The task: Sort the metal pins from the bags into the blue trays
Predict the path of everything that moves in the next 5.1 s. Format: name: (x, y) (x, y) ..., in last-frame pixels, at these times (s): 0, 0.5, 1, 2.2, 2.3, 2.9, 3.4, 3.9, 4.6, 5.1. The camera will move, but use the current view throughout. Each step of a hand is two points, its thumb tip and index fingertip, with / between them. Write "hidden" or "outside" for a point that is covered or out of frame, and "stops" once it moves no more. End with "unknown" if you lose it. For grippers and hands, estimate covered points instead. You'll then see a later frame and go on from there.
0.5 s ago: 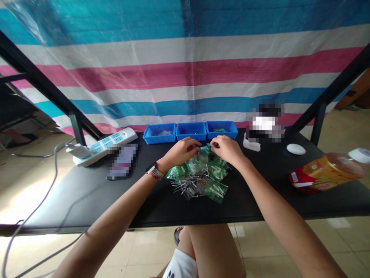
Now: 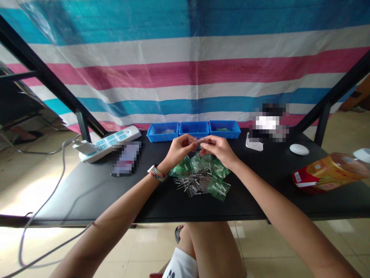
small clear bag of pins: (198, 144) (197, 145) (171, 128) (168, 132) stops
small green bag of pins: (207, 150) (207, 150) (207, 150) (202, 143) (201, 144) (199, 144) (197, 142) (224, 129) stops
small clear bag of pins: hidden hidden hidden hidden hidden hidden hidden (205, 154) (204, 154) (206, 146)
left hand: (202, 144)/(196, 145) (197, 139)/(196, 152) (171, 125)/(170, 124) (195, 143)/(194, 141) (200, 148)/(194, 147) (192, 137)/(196, 155) (198, 143)/(196, 144) (194, 144)/(196, 145) (200, 157)/(203, 155) (200, 153)/(201, 152)
right hand: (200, 144)/(201, 143) (200, 146)/(199, 146) (210, 144)/(206, 144) (206, 140)/(205, 141) (203, 142)/(203, 144) (201, 144)/(201, 143) (201, 143)/(203, 139) (213, 134)/(216, 135) (207, 153)/(205, 151) (207, 145)/(210, 143)

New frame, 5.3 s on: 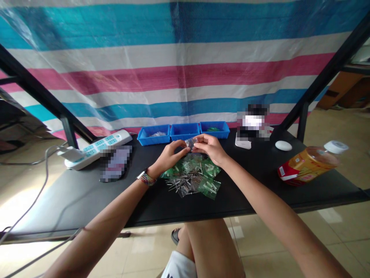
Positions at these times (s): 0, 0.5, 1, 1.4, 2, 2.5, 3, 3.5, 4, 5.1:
small clear bag of pins: (191, 144) (186, 145) (187, 141) (186, 149) (155, 134) stops
small green bag of pins: hidden hidden hidden hidden (189, 161) (188, 159) (189, 151) (187, 143) (188, 142) (211, 130)
left hand: (190, 149)/(189, 149) (185, 141)/(183, 157) (189, 146)/(187, 147) (188, 145)/(184, 145) (159, 132)/(153, 129) (188, 156)/(188, 155) (189, 154)/(187, 153) (178, 136)/(179, 149) (187, 144)/(185, 147) (186, 149)/(187, 152)
right hand: (193, 145)/(196, 140) (190, 146)/(188, 147) (193, 141)/(194, 137) (189, 147)/(192, 145) (196, 152)/(192, 153) (192, 156)/(190, 156) (191, 151)/(189, 148) (190, 145)/(193, 144) (194, 140)/(195, 136) (210, 148)/(214, 148)

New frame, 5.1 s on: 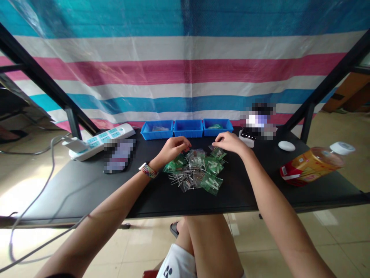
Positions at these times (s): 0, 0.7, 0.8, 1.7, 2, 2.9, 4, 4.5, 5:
small clear bag of pins: (212, 148) (205, 139) (199, 139) (191, 144) (173, 126) hidden (159, 128) stops
small green bag of pins: (219, 154) (219, 154) hidden hidden hidden (217, 149) (192, 140) stops
left hand: (190, 145)/(190, 148) (192, 144)/(191, 145) (194, 144)/(193, 143) (190, 140)/(189, 142) (171, 126)/(167, 126) (162, 126)/(164, 123) (194, 143)/(188, 143) (190, 139)/(186, 150) (190, 140)/(187, 141)
right hand: (213, 145)/(217, 145) (203, 137)/(205, 135) (200, 137)/(203, 134) (195, 144)/(191, 141) (200, 139)/(197, 131) (216, 156)/(216, 146) (195, 140)/(196, 138) (192, 146)/(188, 147) (194, 141)/(196, 142)

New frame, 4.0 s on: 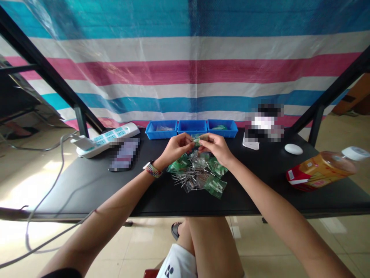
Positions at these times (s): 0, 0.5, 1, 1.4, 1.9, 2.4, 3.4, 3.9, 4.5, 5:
small green bag of pins: (197, 141) (194, 145) (195, 142) (221, 128) stops
small clear bag of pins: hidden hidden hidden (197, 156) (198, 154) (198, 154) (195, 143) (177, 125) (170, 127) (165, 128)
left hand: (198, 144)/(192, 143) (194, 140)/(189, 150) (194, 141)/(191, 142) (190, 137)/(191, 138) (197, 156)/(200, 153) (196, 153)/(198, 151) (193, 138)/(190, 150) (174, 126)/(172, 125) (170, 128)/(172, 126) (191, 140)/(192, 142)
right hand: (199, 141)/(200, 139) (197, 147)/(192, 148) (198, 142)/(200, 143) (214, 130)/(217, 133) (201, 155)/(202, 153) (202, 152)/(202, 152) (199, 141)/(199, 142) (203, 145)/(202, 147) (199, 151)/(195, 146) (198, 146)/(200, 146)

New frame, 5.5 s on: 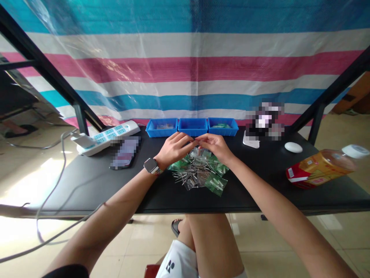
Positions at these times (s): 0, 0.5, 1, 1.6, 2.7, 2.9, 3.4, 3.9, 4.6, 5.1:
small clear bag of pins: (197, 143) (198, 144) (197, 139) (194, 138) (200, 138) (196, 143) (195, 141) (176, 125) (170, 125) (166, 126)
small clear bag of pins: hidden hidden hidden hidden hidden hidden hidden (201, 152) (201, 150) (198, 142)
left hand: (194, 146)/(198, 146) (192, 145)/(197, 146) (193, 144)/(195, 136) (187, 139)/(189, 139) (191, 137)/(191, 137) (196, 142)/(194, 142) (194, 137)/(194, 146) (174, 124)/(174, 123) (173, 127)/(171, 127) (198, 144)/(195, 142)
right hand: (197, 143)/(196, 140) (201, 139)/(199, 138) (202, 138)/(205, 136) (201, 142)/(201, 136) (201, 140)/(205, 136) (199, 142)/(203, 140) (197, 142)/(197, 143) (204, 144)/(202, 142) (203, 148)/(206, 147) (200, 140)/(206, 140)

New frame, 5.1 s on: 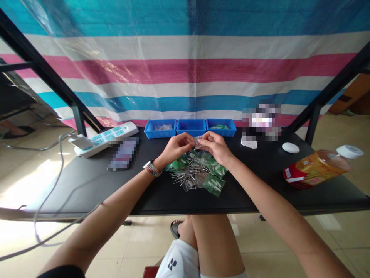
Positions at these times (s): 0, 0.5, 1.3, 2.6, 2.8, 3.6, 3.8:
small clear bag of pins: (197, 143) (193, 142) (165, 128) stops
small green bag of pins: hidden hidden (209, 160) (196, 143) (193, 141) (206, 126) (218, 126)
left hand: (197, 145)/(194, 143) (191, 135)/(191, 149) (160, 121)/(162, 123) (196, 142)/(191, 142) (190, 133)/(188, 148) (191, 137)/(192, 137) (191, 139)/(192, 140)
right hand: (198, 141)/(204, 141) (195, 142)/(195, 143) (206, 157)/(205, 155) (197, 144)/(198, 142) (198, 142)/(197, 141) (206, 132)/(210, 133) (209, 133)/(210, 133)

